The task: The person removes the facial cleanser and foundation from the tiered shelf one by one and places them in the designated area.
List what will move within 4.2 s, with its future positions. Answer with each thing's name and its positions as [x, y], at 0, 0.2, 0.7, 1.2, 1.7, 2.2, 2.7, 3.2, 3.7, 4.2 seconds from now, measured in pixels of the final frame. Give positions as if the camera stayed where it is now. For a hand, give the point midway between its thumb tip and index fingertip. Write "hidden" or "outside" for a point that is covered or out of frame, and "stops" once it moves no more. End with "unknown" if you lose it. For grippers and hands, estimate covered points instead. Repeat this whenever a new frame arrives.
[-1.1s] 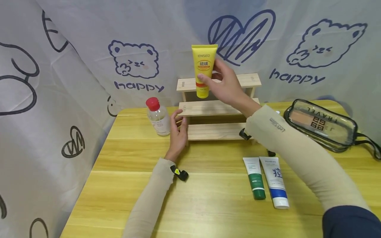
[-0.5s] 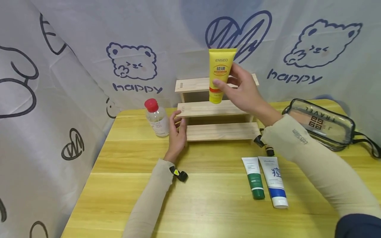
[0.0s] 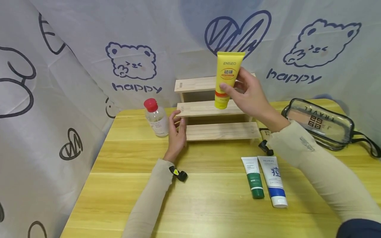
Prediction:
yellow facial cleanser tube: [227, 79] [230, 82] [240, 92] [249, 104] [261, 113] [271, 119] [282, 127] [287, 144] [293, 158] [293, 169]
right hand: [219, 81] [222, 84] [231, 93] [240, 103] [251, 110] [262, 116] [272, 124] [277, 138] [283, 149] [285, 159]

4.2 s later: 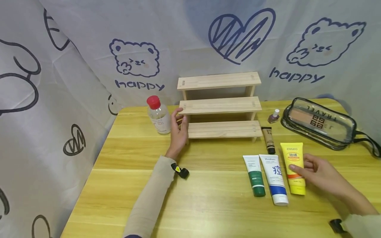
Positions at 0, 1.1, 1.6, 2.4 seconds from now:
yellow facial cleanser tube: [295, 168] [293, 175] stops
right hand: [287, 158] [288, 164] [290, 165] [293, 154]

